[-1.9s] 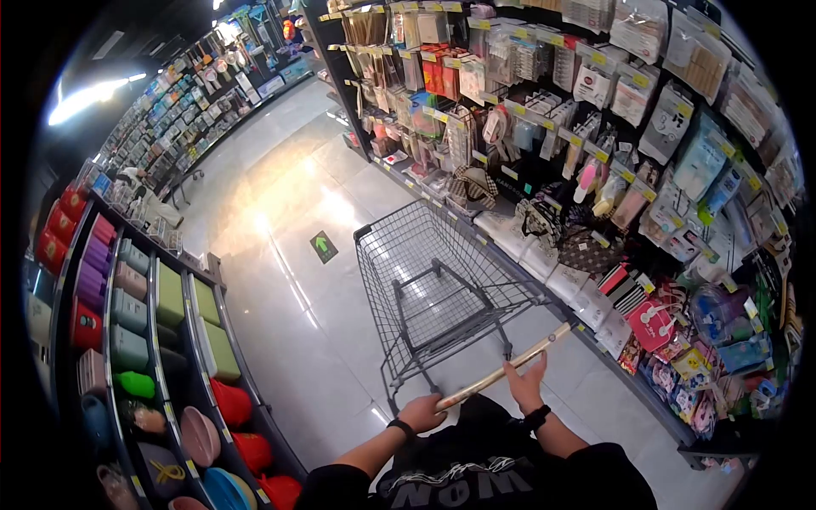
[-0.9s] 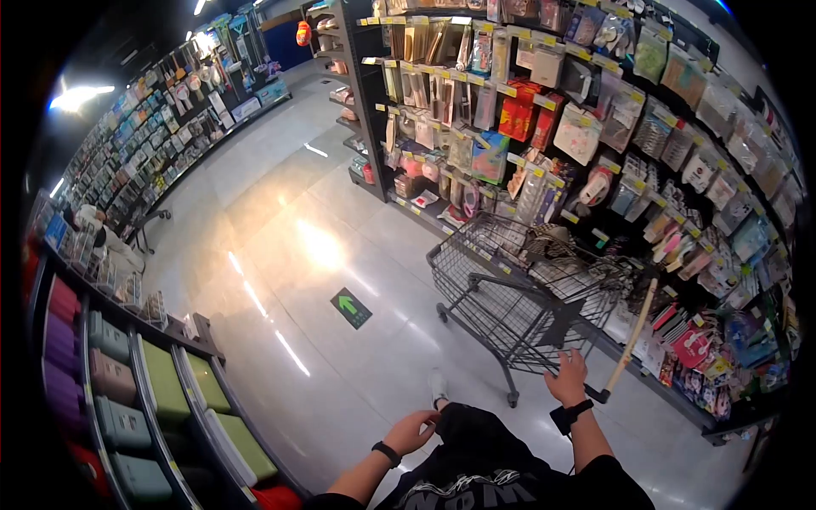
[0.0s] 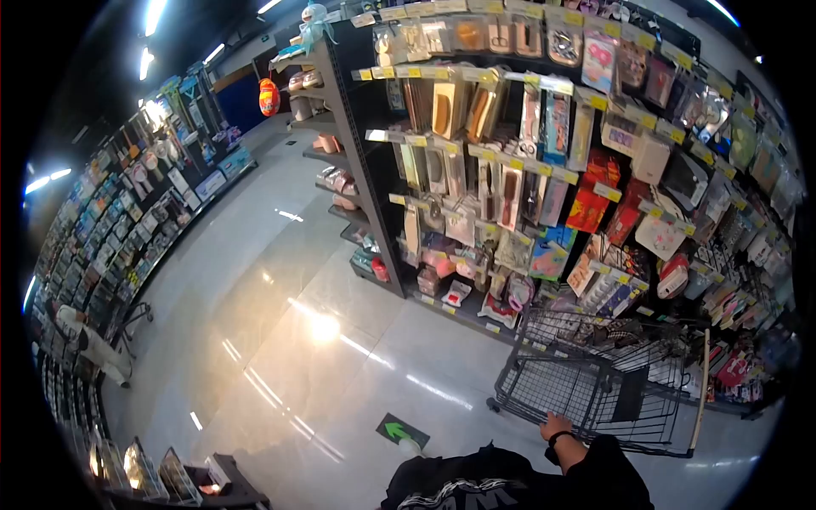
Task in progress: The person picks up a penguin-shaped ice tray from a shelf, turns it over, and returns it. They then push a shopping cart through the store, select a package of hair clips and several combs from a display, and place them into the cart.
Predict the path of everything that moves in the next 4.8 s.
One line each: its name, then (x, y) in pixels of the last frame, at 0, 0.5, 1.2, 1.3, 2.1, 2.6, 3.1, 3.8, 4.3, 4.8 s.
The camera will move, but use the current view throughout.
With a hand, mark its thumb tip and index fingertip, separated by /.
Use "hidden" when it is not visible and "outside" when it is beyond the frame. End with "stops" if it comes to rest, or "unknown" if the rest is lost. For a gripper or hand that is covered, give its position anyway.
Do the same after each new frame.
wire shopping cart: (597, 380) (573, 358) (574, 356) (567, 349) (526, 302) stops
small bunch of silver-and-blue packets: (395, 96) (395, 96) (395, 96) (395, 96) hidden hidden hidden (386, 97) (374, 96) (372, 99)
left hand: (398, 505)/(392, 499) (356, 290)/(360, 283) (390, 106)/(384, 102) (390, 96)/(383, 93) (404, 88)/(399, 83) (392, 90)/(386, 88) (392, 88)/(385, 88) (388, 88)/(386, 86) (380, 89)/(382, 88) (375, 92)/(378, 93)
right hand: (539, 426)/(548, 413) (503, 402)/(514, 398) (482, 395)/(498, 394) (478, 391)/(496, 391) (455, 350)/(464, 356) (461, 348)/(469, 354) (466, 354)/(473, 359) (409, 204)/(415, 201) (376, 96)/(388, 83) (378, 101)/(386, 88)

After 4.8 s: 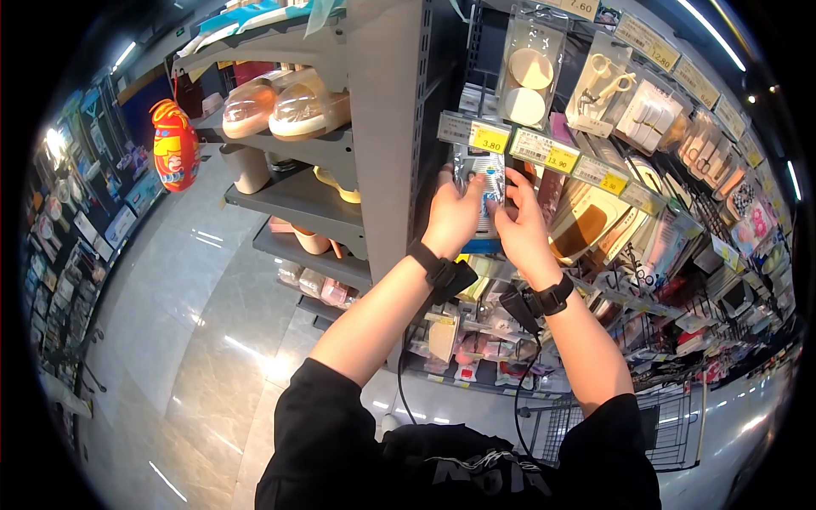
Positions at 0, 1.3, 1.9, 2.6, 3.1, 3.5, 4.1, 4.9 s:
wire shopping cart: (631, 431) (631, 431) (622, 430) (599, 436) (586, 445) (575, 448) (568, 441) (540, 437)
small bunch of silver-and-blue packets: (481, 198) (517, 397) (530, 431) (440, 436) (464, 449) (488, 466) (468, 482) (423, 464)
left hand: (479, 176)/(466, 168) (530, 404)/(529, 389) (548, 435)/(542, 423) (455, 440)/(450, 429) (480, 453)/(475, 440) (508, 473)/(501, 461) (492, 489)/(482, 479) (433, 472)/(426, 460)
right hand: (492, 205)/(506, 171) (532, 415)/(543, 394) (541, 468)/(555, 457) (518, 472)/(528, 458) (500, 490)/(507, 475) (499, 502)/(494, 500) (484, 490)/(478, 484) (455, 474)/(455, 461)

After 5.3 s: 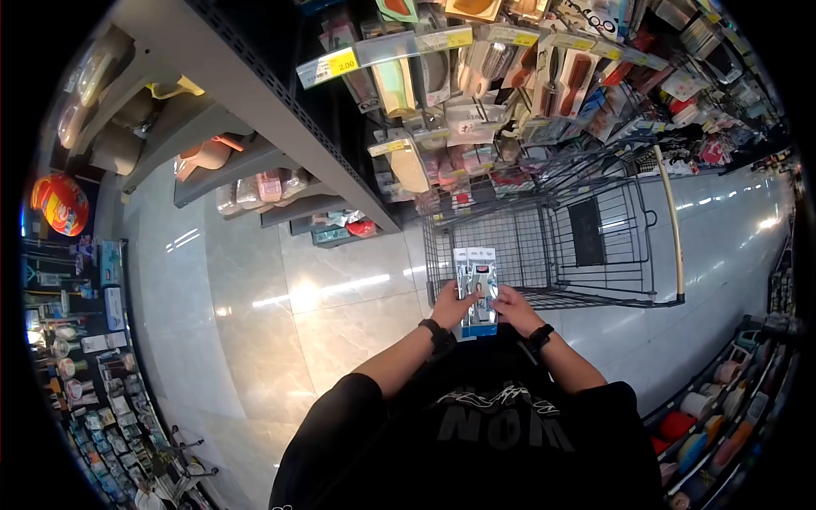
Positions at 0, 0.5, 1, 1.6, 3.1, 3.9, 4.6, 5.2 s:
small bunch of silver-and-blue packets: (477, 293) (464, 283) (456, 238) stops
larger bunch of silver-and-blue packets: outside outside outside outside hidden outside outside (283, 2)
left hand: (478, 294)/(471, 284) (473, 278)/(456, 272) (441, 252)/(432, 234) (345, 66)/(336, 39) outside/(284, 1) (320, 4)/(276, 12) (298, 10)/(297, 7) (288, 31)/(285, 21)
right hand: (491, 302)/(488, 291) (477, 285)/(473, 273) (483, 261)/(487, 249) (399, 66)/(394, 49) outside outside outside outside

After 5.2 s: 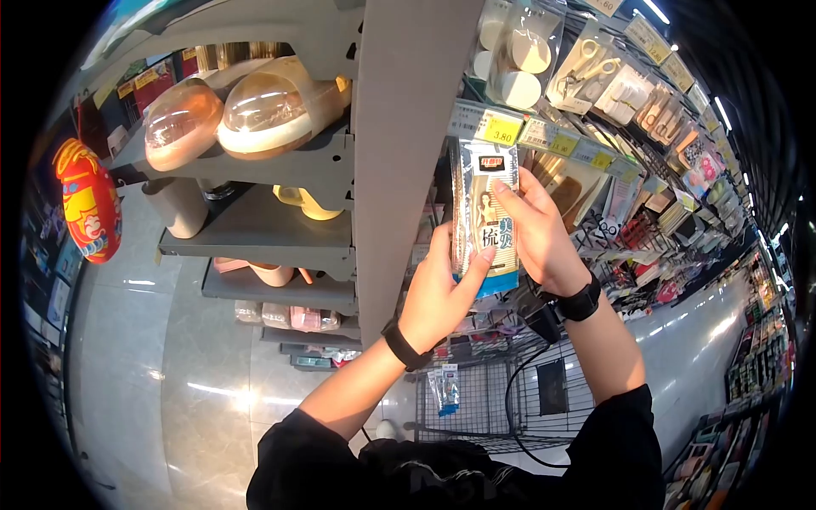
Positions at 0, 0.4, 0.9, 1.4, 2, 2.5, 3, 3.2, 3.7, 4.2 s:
larger bunch of silver-and-blue packets: (486, 217) (481, 285) (470, 372) (514, 393) (581, 417) (607, 417) (610, 411) (606, 419) (576, 424) (504, 410)
left hand: (487, 251)/(466, 224) (484, 325)/(474, 284) (455, 389)/(457, 370) (493, 415)/(489, 393) (558, 436)/(547, 428) (583, 432)/(574, 417) (587, 430)/(575, 419) (592, 446)/(583, 419) (562, 440)/(549, 422) (499, 422)/(487, 417)
right hand: (499, 183)/(489, 168) (497, 268)/(486, 250) (481, 389)/(475, 378) (529, 409)/(522, 396) (583, 425)/(577, 409) (598, 430)/(594, 409) (601, 424)/(599, 400) (588, 437)/(583, 409) (569, 431)/(557, 411) (554, 428)/(551, 418)

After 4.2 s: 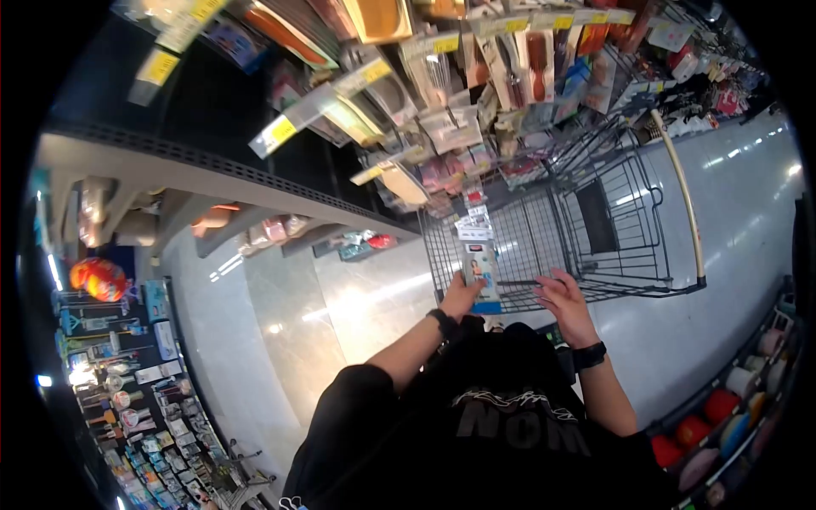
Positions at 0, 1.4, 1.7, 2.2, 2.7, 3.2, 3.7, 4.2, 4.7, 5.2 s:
larger bunch of silver-and-blue packets: (479, 265) (465, 232) stops
bunch of brown combs in teal packaging: (296, 32) (296, 32) (296, 32) (290, 19) (280, 22) (286, 20) (274, 32) (286, 24) (275, 33) (286, 26)
left hand: (485, 279)/(477, 273) (383, 198)/(393, 177) (266, 117)/(253, 93) (260, 42)/(268, 42) (266, 52)/(261, 49) (271, 51)/(265, 45) (259, 63)/(261, 57) (266, 40)/(274, 43) (257, 51)/(260, 47) (262, 36)/(265, 32)
right hand: (549, 288)/(551, 271) (448, 208)/(446, 197) (299, 93)/(298, 70) (287, 31)/(286, 5) (281, 30)/(272, 12) (283, 28)/(279, 15) (279, 36)/(278, 23) (286, 29)/(274, 19) (264, 39)/(260, 20) (274, 40)/(276, 10)

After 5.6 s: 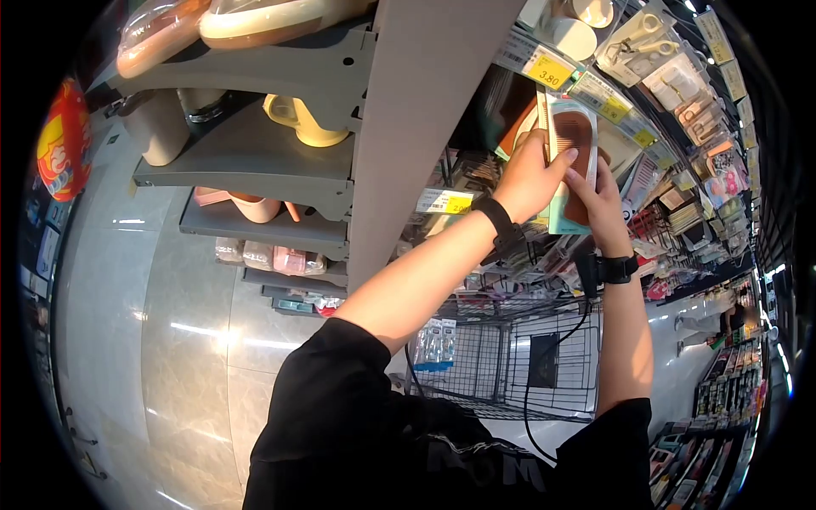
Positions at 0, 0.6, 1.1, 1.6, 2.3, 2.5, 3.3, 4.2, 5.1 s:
bunch of brown combs in teal packaging: (570, 163) (579, 181) (582, 196) (588, 199) (510, 306) (489, 336) (470, 376) (468, 384) (487, 339)
left hand: (572, 154)/(559, 146) (577, 178)/(544, 140) (581, 188)/(563, 157) (583, 200)/(567, 166) (496, 330)/(502, 314) (476, 350)/(480, 338) (461, 386)/(464, 386) (461, 395)/(456, 392) (477, 334)/(478, 325)
right hand: (571, 171)/(572, 156) (581, 196)/(579, 171) (584, 209)/(582, 181) (589, 222)/(586, 191) (515, 332)/(515, 309) (492, 356)/(488, 344) (478, 387)/(474, 381) (474, 383)/(468, 387) (509, 351)/(506, 348)

